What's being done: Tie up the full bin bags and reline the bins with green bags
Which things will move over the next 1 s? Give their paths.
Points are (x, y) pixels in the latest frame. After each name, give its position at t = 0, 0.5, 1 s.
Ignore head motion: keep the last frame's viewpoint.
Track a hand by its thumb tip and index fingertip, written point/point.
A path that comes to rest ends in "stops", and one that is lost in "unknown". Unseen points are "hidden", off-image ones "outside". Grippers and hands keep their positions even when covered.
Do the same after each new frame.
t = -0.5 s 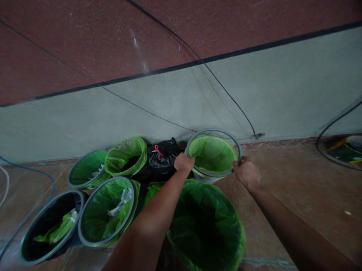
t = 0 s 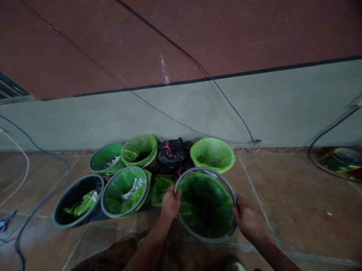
right hand: (234, 203)/(235, 197) (228, 200)/(229, 200) (231, 205)/(231, 203)

